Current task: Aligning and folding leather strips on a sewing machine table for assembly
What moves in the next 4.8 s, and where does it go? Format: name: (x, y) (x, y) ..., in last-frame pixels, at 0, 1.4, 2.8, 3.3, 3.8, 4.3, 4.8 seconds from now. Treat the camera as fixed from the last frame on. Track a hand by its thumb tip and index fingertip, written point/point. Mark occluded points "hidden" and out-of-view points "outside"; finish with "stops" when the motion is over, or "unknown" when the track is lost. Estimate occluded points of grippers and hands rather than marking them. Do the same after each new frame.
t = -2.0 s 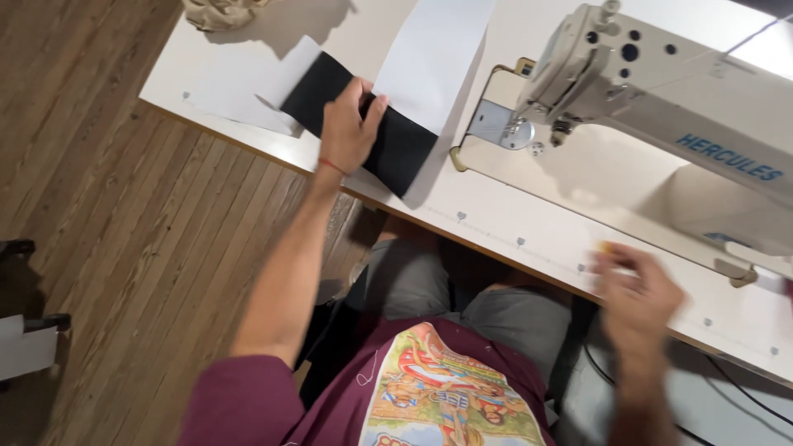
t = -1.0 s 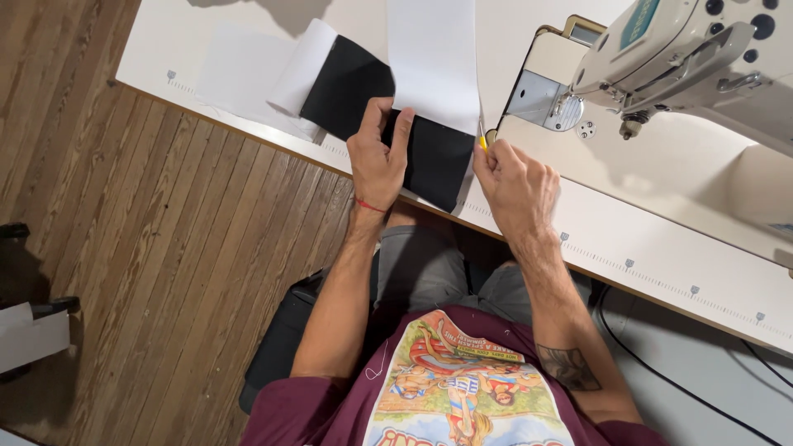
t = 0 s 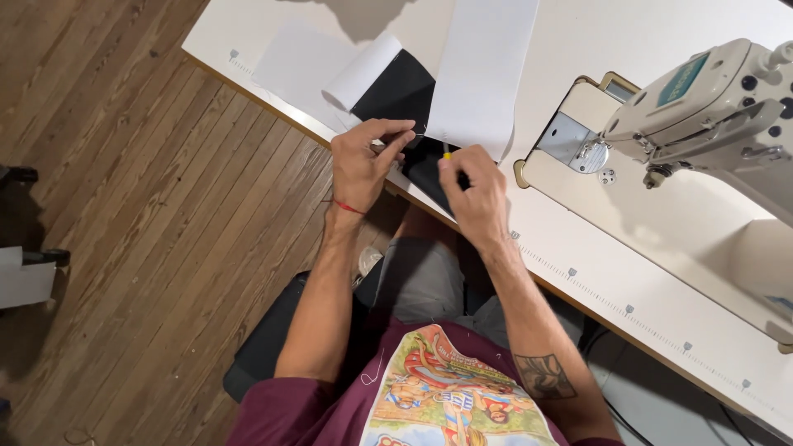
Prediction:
black and white leather strip: (421, 124) (421, 128) (442, 159) (498, 106) (283, 249) (535, 235) (456, 166)
yellow seam ripper: (446, 152) (432, 165) (512, 217) (551, 183) (525, 249) outside (647, 189)
left hand: (415, 134)/(416, 123) (415, 131)/(403, 122) (468, 141)/(456, 107) unknown
right hand: (444, 159)/(447, 173) (427, 170)/(443, 189) (456, 231)/(496, 202) (457, 185)/(529, 191) (450, 293)/(514, 254) (696, 321)/(757, 297) (596, 227)/(632, 199)

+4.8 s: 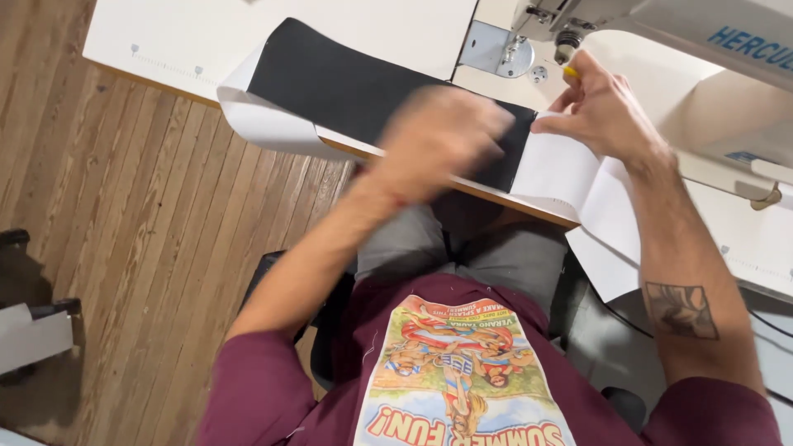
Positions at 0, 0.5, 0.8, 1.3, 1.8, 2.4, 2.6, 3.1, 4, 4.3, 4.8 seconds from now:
black and white leather strip: (378, 102) (383, 91) (383, 82) (374, 70) (371, 59) (378, 74) stops
yellow seam ripper: (571, 72) (638, 90) (653, 62) (653, 62) hidden hidden hidden hidden hidden hidden hidden
left hand: (481, 144)/(484, 116) (489, 165)/(524, 134) (488, 156)/(522, 127) (486, 150)/(510, 102) (479, 137)/(503, 80) (512, 68)/(501, 58) (510, 75)/(498, 72) (510, 60)/(498, 66) (492, 112)/(479, 103) (512, 76)/(499, 56) (498, 78)/(493, 66)
right hand: (535, 129)/(564, 90) (638, 110)/(654, 83) (530, 133)/(547, 94) (496, 139)/(515, 90) (493, 124)/(513, 74) (492, 130)/(509, 83) stops

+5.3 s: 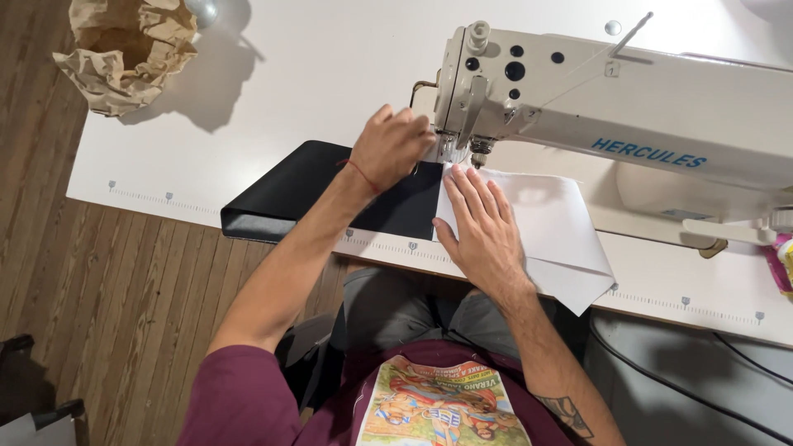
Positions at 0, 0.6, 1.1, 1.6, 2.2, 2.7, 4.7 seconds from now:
black and white leather strip: (325, 180) (354, 187) (333, 171) (333, 163) stops
left hand: (435, 140)/(426, 139) (407, 79)/(414, 74) (440, 217)/(444, 161) (440, 207)/(446, 153) (442, 207)/(447, 153) (440, 209)/(447, 156) (435, 206)/(447, 161)
right hand: (434, 217)/(445, 176) (436, 215)/(446, 175) (432, 207)/(444, 164) (432, 198)/(443, 155) (434, 196)/(445, 154) (433, 203)/(446, 159) (675, 234)/(688, 215)

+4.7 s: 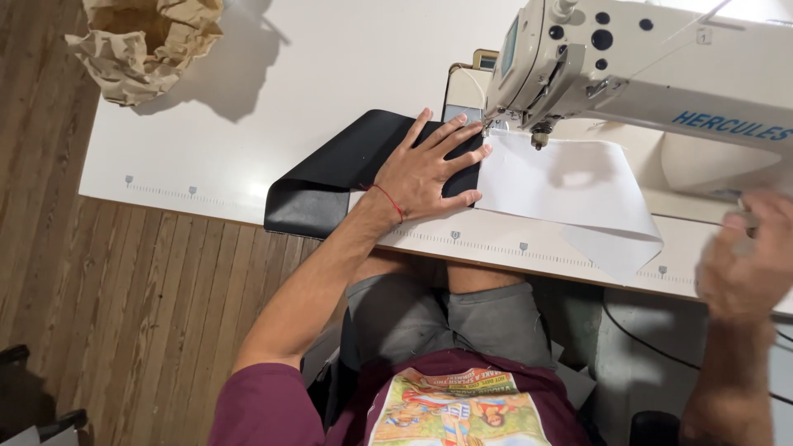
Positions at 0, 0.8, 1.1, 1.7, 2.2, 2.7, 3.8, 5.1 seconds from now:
black and white leather strip: (369, 149) (363, 152) (368, 148) (369, 148) (370, 147) (369, 143) (372, 132) (380, 119)
left hand: (479, 195)/(490, 149) (475, 195)/(484, 148) (476, 195)/(487, 146) (476, 195)/(487, 146) (480, 196)/(485, 135) (481, 193)/(483, 129) (480, 178)/(483, 112) (472, 176)/(495, 109)
right hand: (739, 217)/(748, 197) (695, 222)/(709, 197) (697, 222)/(712, 198) (661, 225)/(689, 193) (478, 172)/(495, 129) (477, 171)/(497, 125) (482, 160)/(501, 120) (477, 191)/(476, 167)

